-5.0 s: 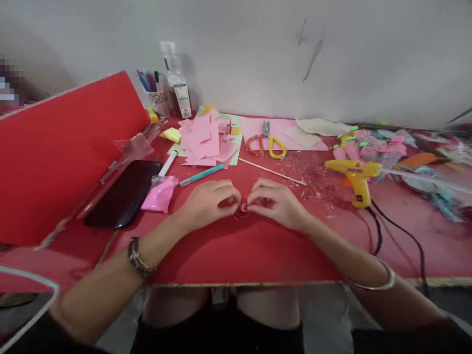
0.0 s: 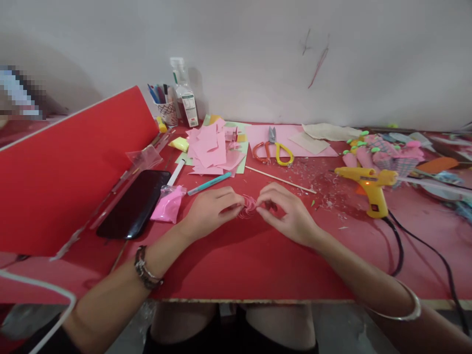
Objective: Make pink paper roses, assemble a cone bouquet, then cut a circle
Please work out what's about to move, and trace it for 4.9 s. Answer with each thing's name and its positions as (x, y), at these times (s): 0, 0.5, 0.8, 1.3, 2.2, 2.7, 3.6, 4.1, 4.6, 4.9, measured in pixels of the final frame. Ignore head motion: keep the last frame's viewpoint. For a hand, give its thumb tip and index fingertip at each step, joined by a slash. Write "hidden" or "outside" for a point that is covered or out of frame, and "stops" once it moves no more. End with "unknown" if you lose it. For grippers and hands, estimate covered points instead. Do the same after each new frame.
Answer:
pink paper rose: (248, 205) (249, 209) (250, 211) (251, 204) (250, 209) (251, 215) (253, 215) (253, 213) (246, 215) (246, 217)
left hand: (241, 205)/(241, 211) (243, 208)/(241, 215) (244, 208)/(239, 211) (244, 208)/(242, 211) (244, 207)/(244, 210) (246, 210)/(246, 215) (247, 215)/(246, 223) (246, 214)/(246, 219) (226, 196)/(234, 184) (228, 209)/(236, 205)
right hand: (257, 209)/(256, 211) (255, 213)/(253, 216) (256, 211)/(255, 216) (260, 216)/(257, 221) (255, 215)/(253, 221) (254, 216)/(255, 225) (258, 217)/(258, 231) (257, 215)/(257, 223) (257, 215)/(256, 193) (246, 237)/(240, 207)

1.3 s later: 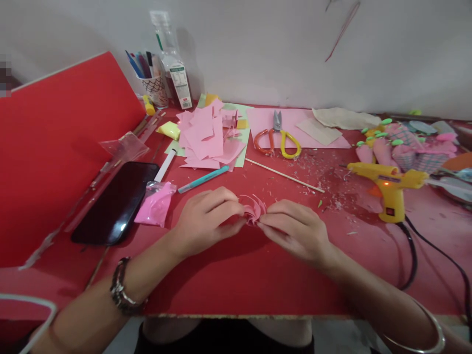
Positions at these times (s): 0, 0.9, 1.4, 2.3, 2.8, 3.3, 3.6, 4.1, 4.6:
pink paper rose: (252, 209) (250, 215) (251, 222) (254, 223) (253, 220) (246, 221) (245, 220) (248, 226) (250, 227)
left hand: (244, 214)/(241, 217) (243, 213)/(243, 214) (246, 216)/(246, 221) (246, 221)/(245, 231) (246, 220)/(245, 226) (222, 199)/(232, 185) (225, 212)/(235, 206) (228, 213)/(234, 210) (228, 212)/(233, 212)
right hand: (262, 225)/(259, 230) (257, 223)/(253, 230) (255, 224)/(255, 233) (259, 225)/(259, 240) (258, 222)/(258, 231) (259, 222)/(258, 195) (244, 242)/(239, 207) (249, 233)/(238, 220) (246, 234)/(241, 221)

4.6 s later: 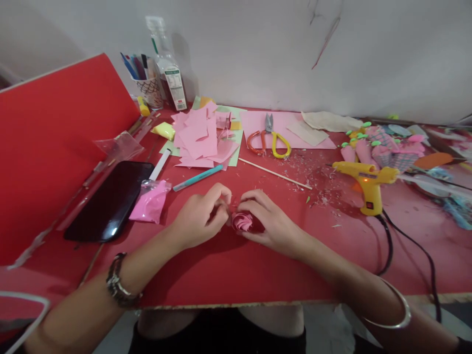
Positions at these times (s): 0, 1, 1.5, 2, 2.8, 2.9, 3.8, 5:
pink paper rose: (243, 221) (248, 211) (246, 205) (243, 205) (243, 205) (243, 205) (251, 186) (260, 185)
teal pen-shaped craft knife: (198, 178) (198, 178) (198, 178) (198, 178) (210, 180) (210, 179) (208, 178) (217, 196)
left hand: (221, 207)/(226, 207) (217, 192)/(220, 191) (204, 183)/(211, 166) (203, 182)/(210, 168) (200, 181)/(203, 175) (202, 182)/(206, 177) (201, 184)/(208, 173) (201, 176)/(201, 166)
right hand: (239, 228)/(234, 216) (241, 220)/(240, 204) (243, 219)/(242, 196) (264, 191)/(247, 188) (263, 173)/(250, 177) (260, 174)/(250, 178) (241, 191)/(240, 177) (246, 190)/(251, 173)

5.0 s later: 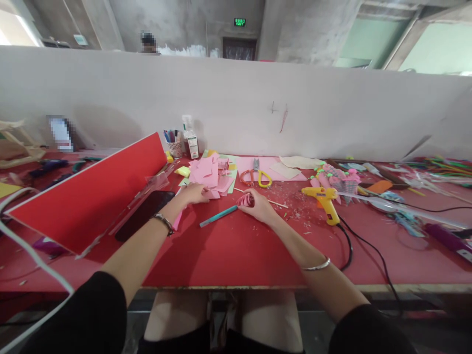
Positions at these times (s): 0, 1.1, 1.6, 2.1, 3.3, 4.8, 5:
teal pen-shaped craft knife: (219, 216) (223, 213) (222, 201) stops
pink paper cone: (224, 185) (237, 219) (209, 195) (207, 187) (214, 204) (211, 207) (210, 207)
yellow hot glue gun: (324, 200) (324, 200) (322, 197) (325, 194) (264, 191) (248, 201) (247, 201)
left hand: (207, 200)/(208, 194) (239, 232)/(235, 228) (220, 199)/(209, 202) (214, 189)/(207, 198) (220, 208)/(217, 207) (221, 203)/(213, 205) (220, 201)/(213, 205)
right hand: (240, 207)/(242, 196) (262, 220)/(258, 202) (319, 211)/(331, 217) (323, 205)/(324, 205) (250, 206)/(266, 205) (249, 218)/(254, 215) (249, 217)/(254, 214)

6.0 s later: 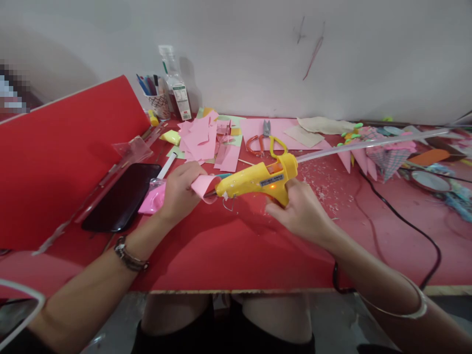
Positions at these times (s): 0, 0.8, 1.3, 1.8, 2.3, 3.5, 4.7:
pink paper cone: (205, 188) (206, 186) (209, 184) (214, 174) (212, 177) hidden hidden
yellow hot glue gun: (262, 178) (269, 175) (271, 176) (285, 163) (305, 151) (285, 170) (262, 187)
left hand: (215, 179)/(205, 187) (212, 177)/(205, 186) (210, 178)/(205, 188) (214, 181)/(207, 178) (223, 188)/(216, 188) unknown
right hand: (270, 201)/(275, 199) (280, 195)/(277, 191) (278, 189)/(277, 182) (277, 177)/(280, 169) (283, 171)/(289, 179) (264, 191)/(272, 186) (257, 201)/(259, 188)

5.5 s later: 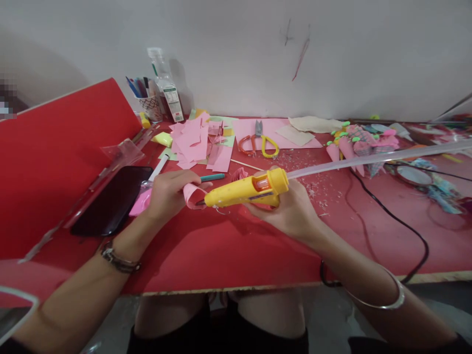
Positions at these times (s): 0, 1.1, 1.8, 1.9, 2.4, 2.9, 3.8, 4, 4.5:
pink paper cone: (193, 195) (200, 190) (207, 189) (208, 190) (208, 186) (209, 189) (209, 191) (209, 189) (205, 186)
yellow hot glue gun: (251, 190) (252, 183) (258, 178) (259, 178) (262, 176) (261, 183) (263, 180) (261, 181) (257, 180)
left hand: (218, 188)/(197, 193) (204, 187)/(198, 194) (212, 196)/(201, 203) (213, 198)/(201, 203) (217, 199)/(207, 209) (217, 203)/(203, 207) (214, 196)/(206, 204) (215, 195)/(205, 203) (210, 192)/(205, 196)
right hand: (246, 201)/(250, 185) (262, 196)/(255, 178) (269, 190)/(262, 177) (269, 189)/(262, 177) (268, 186)/(265, 179) (261, 185)/(265, 181) (266, 186)/(269, 185) (267, 186)/(269, 185) (266, 189)/(265, 182)

